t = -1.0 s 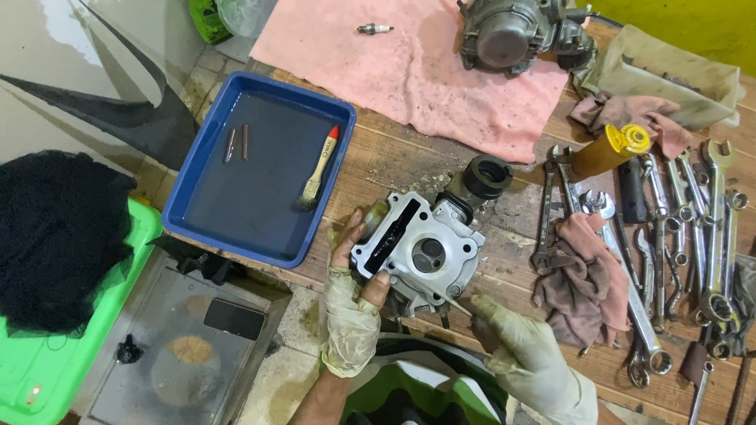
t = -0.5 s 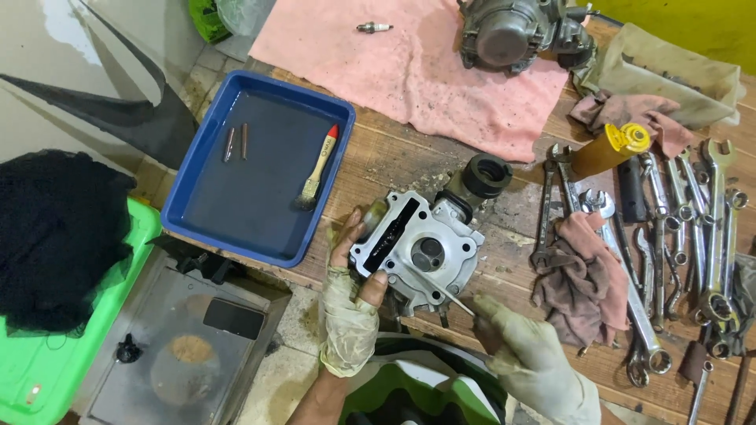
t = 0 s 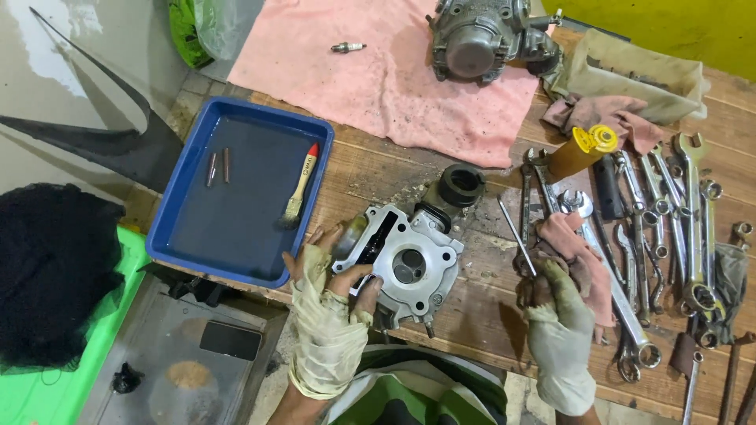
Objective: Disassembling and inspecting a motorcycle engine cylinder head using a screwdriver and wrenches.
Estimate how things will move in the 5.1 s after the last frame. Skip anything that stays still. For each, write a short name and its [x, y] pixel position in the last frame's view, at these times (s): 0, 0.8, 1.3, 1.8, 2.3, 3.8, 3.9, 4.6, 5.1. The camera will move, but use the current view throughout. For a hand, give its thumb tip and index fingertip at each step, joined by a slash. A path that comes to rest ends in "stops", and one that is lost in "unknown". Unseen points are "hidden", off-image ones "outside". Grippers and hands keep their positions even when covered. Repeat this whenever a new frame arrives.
silver cylinder head with black intake: [408, 257] [415, 260] [407, 262] [420, 263] [416, 262] [435, 237] [435, 236] [417, 228] [424, 228]
thin L-shaped metal tool: [516, 236] [499, 206] [499, 206] [499, 206] [499, 206] [499, 206] [499, 206] [499, 206] hidden
left hand: [377, 279]/[379, 273] [377, 287]/[373, 270] [365, 283]/[334, 242] [377, 261]/[359, 216] [379, 243]/[362, 204] [393, 277]/[370, 208] [394, 276]/[372, 206] [382, 257]/[354, 180] [399, 250]/[381, 171]
right hand: [542, 270]/[548, 243] [499, 249]/[519, 206] [446, 208]/[456, 167] [478, 231]/[501, 204] [488, 224]/[505, 185] [501, 272]/[531, 240] [502, 270]/[530, 238] [479, 264]/[493, 211] [479, 257]/[485, 197]

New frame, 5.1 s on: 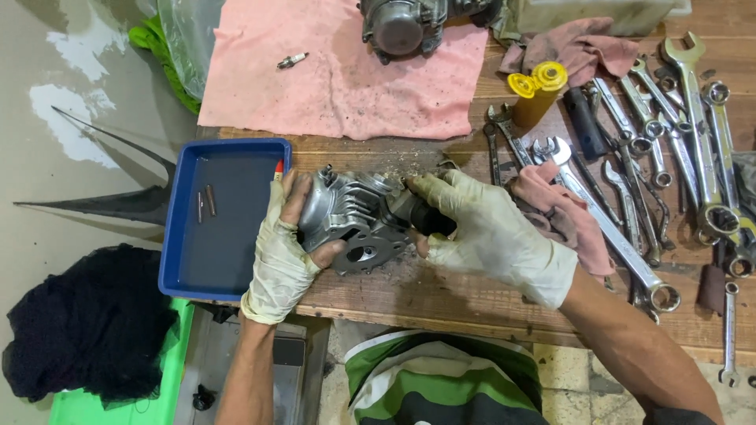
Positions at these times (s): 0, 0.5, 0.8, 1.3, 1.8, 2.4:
silver cylinder head with black intake: [360, 221] [362, 223] [375, 235] [376, 238] [385, 226] [386, 243]
left hand: [349, 246]/[311, 176] [339, 223]/[311, 173] [345, 213]/[346, 180] [346, 211]/[324, 164] [289, 207]/[283, 174] [389, 218]/[368, 172]
right hand: [420, 236]/[405, 177] [401, 222]/[397, 150] [377, 213]/[379, 142] [363, 201]/[378, 158] [389, 195]/[394, 146] [368, 201]/[371, 114]

